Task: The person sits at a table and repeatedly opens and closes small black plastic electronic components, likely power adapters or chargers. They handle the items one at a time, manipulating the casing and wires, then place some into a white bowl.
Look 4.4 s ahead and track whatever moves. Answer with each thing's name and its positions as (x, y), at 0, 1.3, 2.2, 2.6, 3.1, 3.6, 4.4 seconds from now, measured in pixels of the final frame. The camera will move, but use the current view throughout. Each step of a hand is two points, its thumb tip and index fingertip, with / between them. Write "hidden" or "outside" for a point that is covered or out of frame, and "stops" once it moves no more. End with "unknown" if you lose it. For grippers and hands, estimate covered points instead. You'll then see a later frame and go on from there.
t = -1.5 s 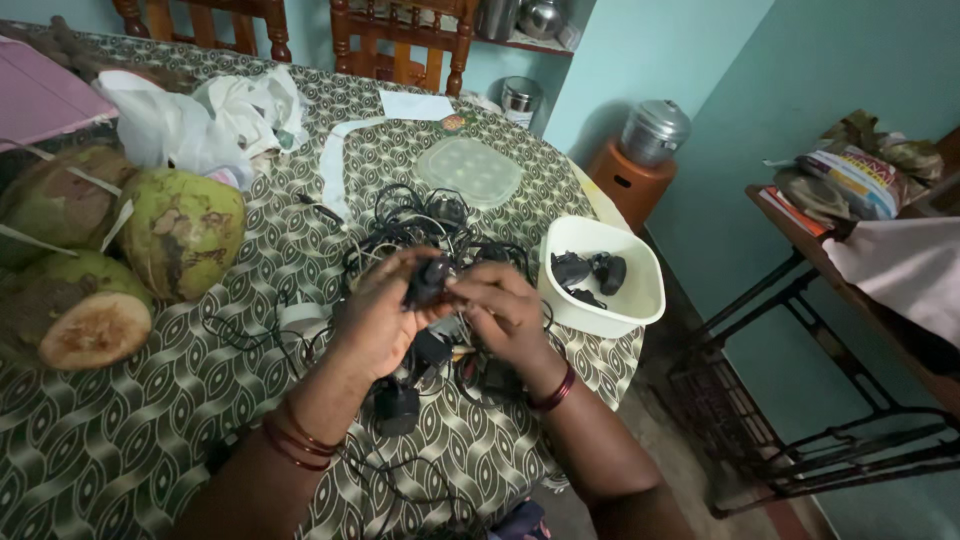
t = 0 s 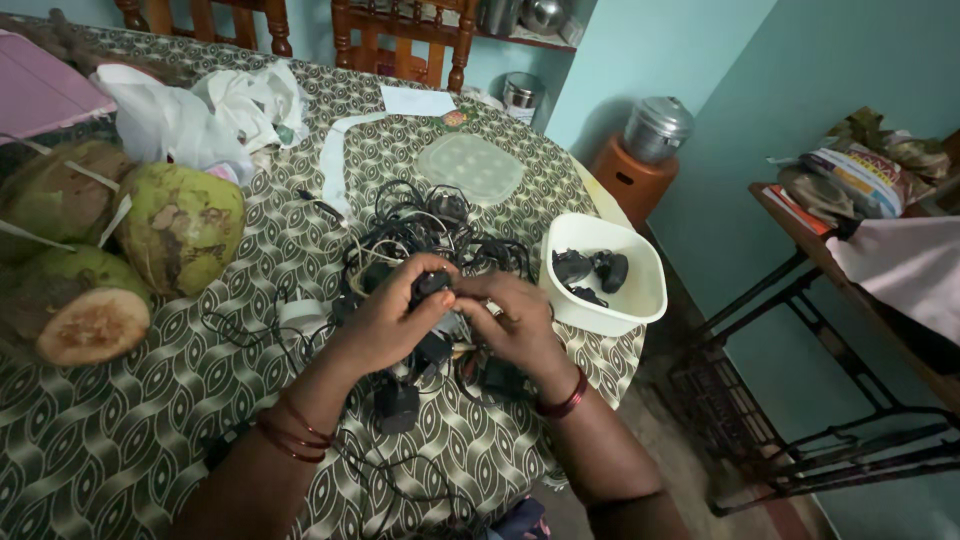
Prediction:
small black charger with wound cord: (430, 287) (433, 310) (438, 285) (437, 289) (440, 289) (435, 284) (415, 277)
left hand: (448, 299)/(450, 276) (431, 288)/(443, 274) (445, 291)/(443, 262) (450, 291)/(448, 271) (445, 288)/(444, 267) (438, 289)/(435, 248) (393, 259)/(400, 249)
right hand: (456, 302)/(458, 284) (463, 308)/(461, 295) (469, 291)/(472, 275) (466, 292)/(467, 277) (463, 293)/(460, 274) (462, 298)/(458, 281) (471, 277)/(459, 259)

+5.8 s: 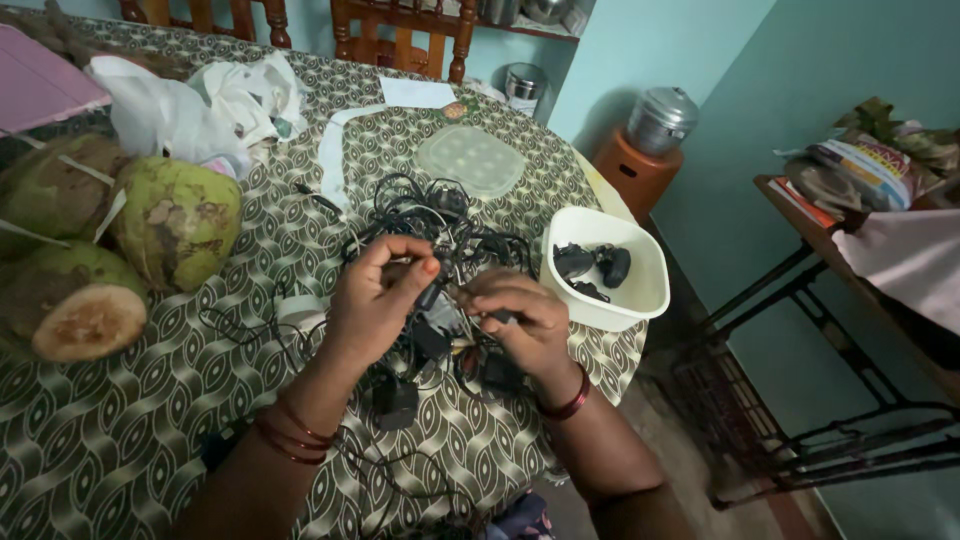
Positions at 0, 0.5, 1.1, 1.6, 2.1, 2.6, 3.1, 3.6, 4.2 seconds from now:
small black charger with wound cord: (423, 285) (444, 282) (434, 278) (436, 284) (429, 283) (432, 288) (436, 287) (445, 297) (457, 286)
left hand: (433, 265)/(429, 256) (463, 302)/(441, 263) (452, 286)/(431, 256) (457, 295)/(447, 259) (448, 288)/(444, 264) (440, 278)/(431, 271) (456, 294)/(439, 245) (445, 284)/(444, 254) (447, 282)/(441, 248)
right hand: (486, 325)/(477, 305) (496, 284)/(521, 259) (467, 288)/(470, 277) (462, 283)/(469, 270) (465, 288)/(465, 265) (463, 291)/(460, 274) (465, 287)/(446, 255) (463, 287)/(460, 257) (483, 275)/(479, 266)

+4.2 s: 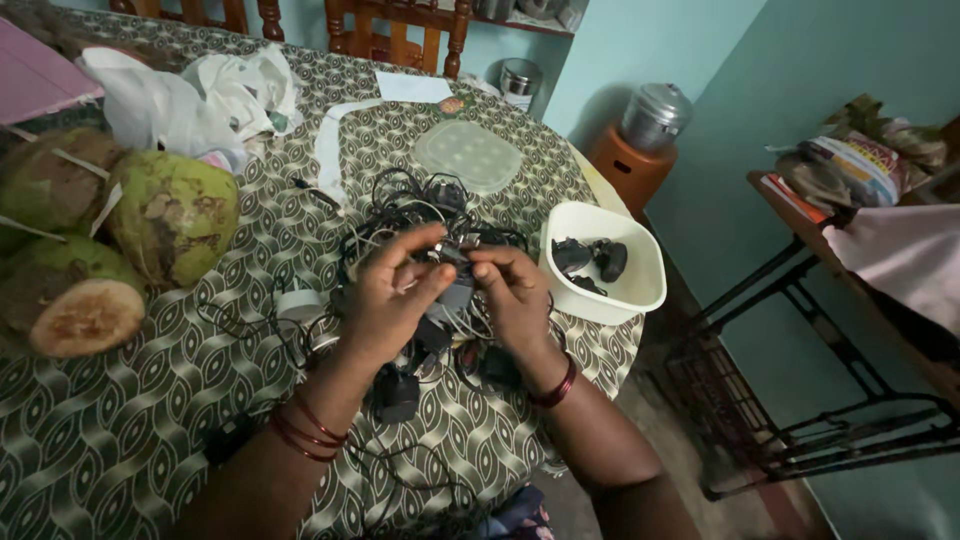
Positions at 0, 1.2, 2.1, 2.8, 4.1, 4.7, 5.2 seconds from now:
small black charger with wound cord: (454, 280) (615, 256) (600, 280) (598, 289) stops
tangle of black and white cables: (422, 234) (422, 234) (424, 257) (394, 260) (405, 248) (408, 257) (380, 267)
left hand: (444, 276)/(437, 242) (435, 282)/(436, 272) (413, 257)/(414, 252) (310, 225)/(310, 217) (354, 236)/(344, 217) (383, 245)/(375, 227) (289, 226)/(274, 212)
right hand: (480, 269)/(476, 260) (616, 261)/(616, 240) (603, 251)/(607, 251) (405, 259)/(411, 249) (441, 236)/(450, 203) (495, 251)/(439, 200) (435, 286)/(431, 253)

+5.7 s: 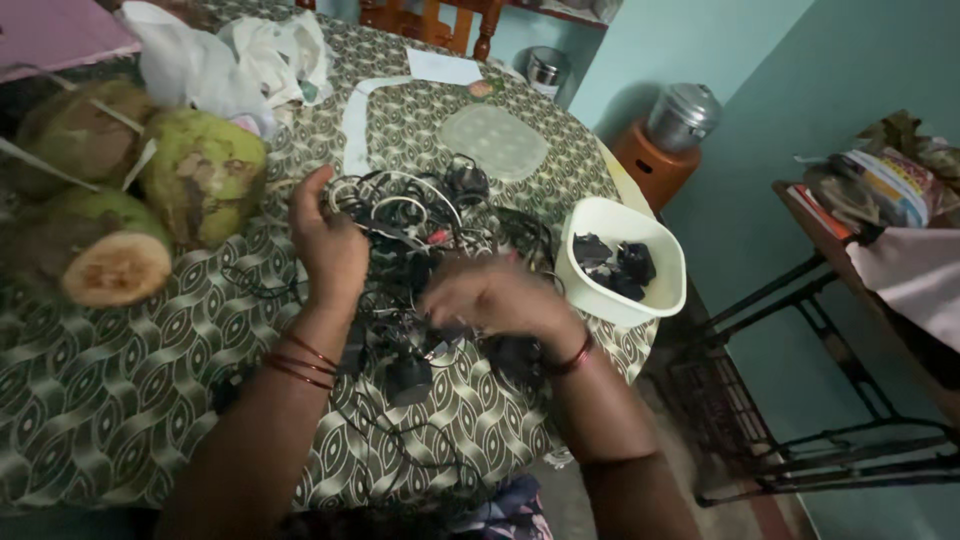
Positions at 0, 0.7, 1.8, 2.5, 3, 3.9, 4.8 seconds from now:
black power adapter with long cord: (466, 303) (488, 278) (470, 349) (463, 340) (328, 353) (408, 352) (360, 321)
tangle of black and white cables: (402, 233) (416, 239) (409, 248) (433, 252) stops
chunky black plug adapter: (406, 378) (419, 323) (408, 325) (408, 335) stops
left hand: (332, 217)/(328, 174) (452, 265)/(435, 232) (354, 183)/(335, 167) (433, 264)/(452, 258) (255, 187)/(345, 209) (451, 256)/(442, 177) (305, 173)/(325, 166)
right hand: (434, 315)/(424, 301) (510, 204)/(514, 199) (487, 233)/(482, 234) (491, 254)/(510, 175) (431, 303)/(428, 245) (481, 282)/(466, 213) (443, 244)/(426, 235)

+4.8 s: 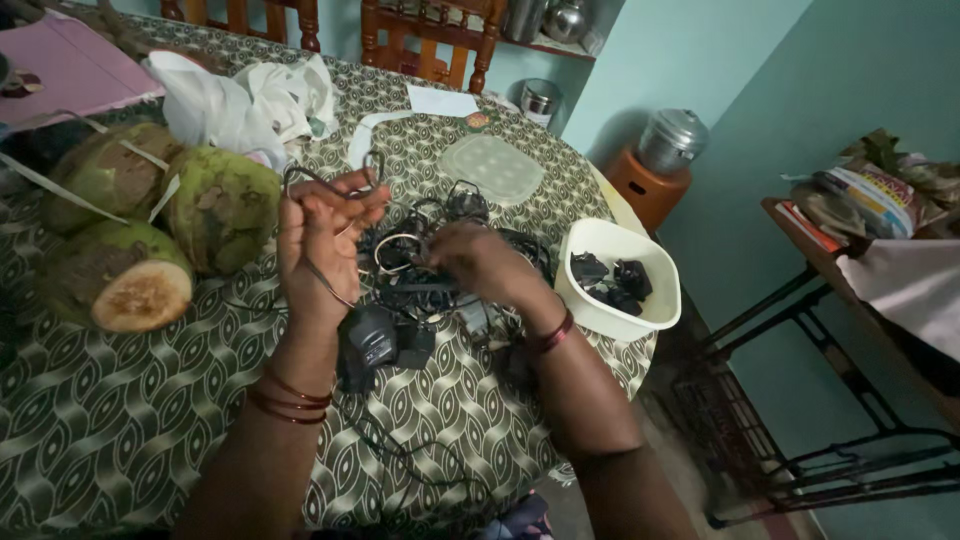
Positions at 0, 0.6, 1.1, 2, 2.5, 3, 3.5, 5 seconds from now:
black power adapter with long cord: (367, 337) (403, 351) (407, 349) (402, 355) (365, 330) (397, 352) (437, 217) (412, 238)
left hand: (316, 201)/(334, 194) (431, 234)/(418, 201) (472, 266)/(446, 205) (435, 242)/(431, 242) (371, 208)/(372, 201) (404, 224)/(382, 182) (391, 213)/(376, 187) (386, 222)/(402, 200)
right hand: (446, 265)/(428, 256) (495, 205)/(489, 187) (507, 209)/(487, 199) (466, 256)/(457, 190) (556, 197)/(567, 168) (428, 356)/(410, 287) (486, 209)/(477, 204) (445, 260)/(438, 244)

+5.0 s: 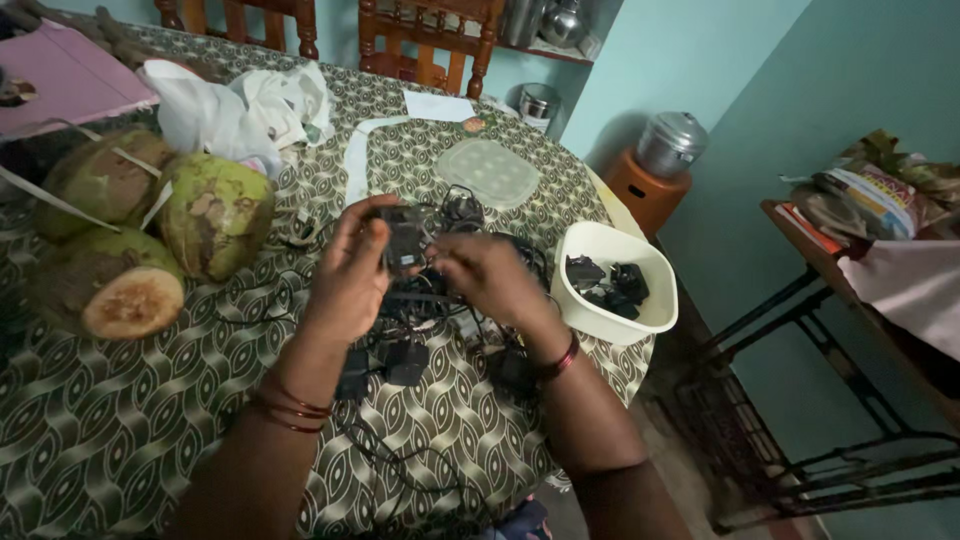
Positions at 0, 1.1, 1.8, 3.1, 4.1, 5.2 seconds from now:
black power adapter with long cord: (402, 243) (400, 231) (424, 244) (384, 222) (406, 230) (392, 230)
left hand: (375, 228)/(392, 205) (391, 238)/(391, 200) (427, 269)/(425, 217) (409, 250)/(369, 189) (419, 248)/(389, 210) (421, 252)/(388, 207)
right hand: (436, 264)/(429, 249) (435, 270)/(429, 240) (457, 238)/(447, 231) (421, 307)/(409, 281) (454, 268)/(452, 263) (460, 308)/(445, 299)

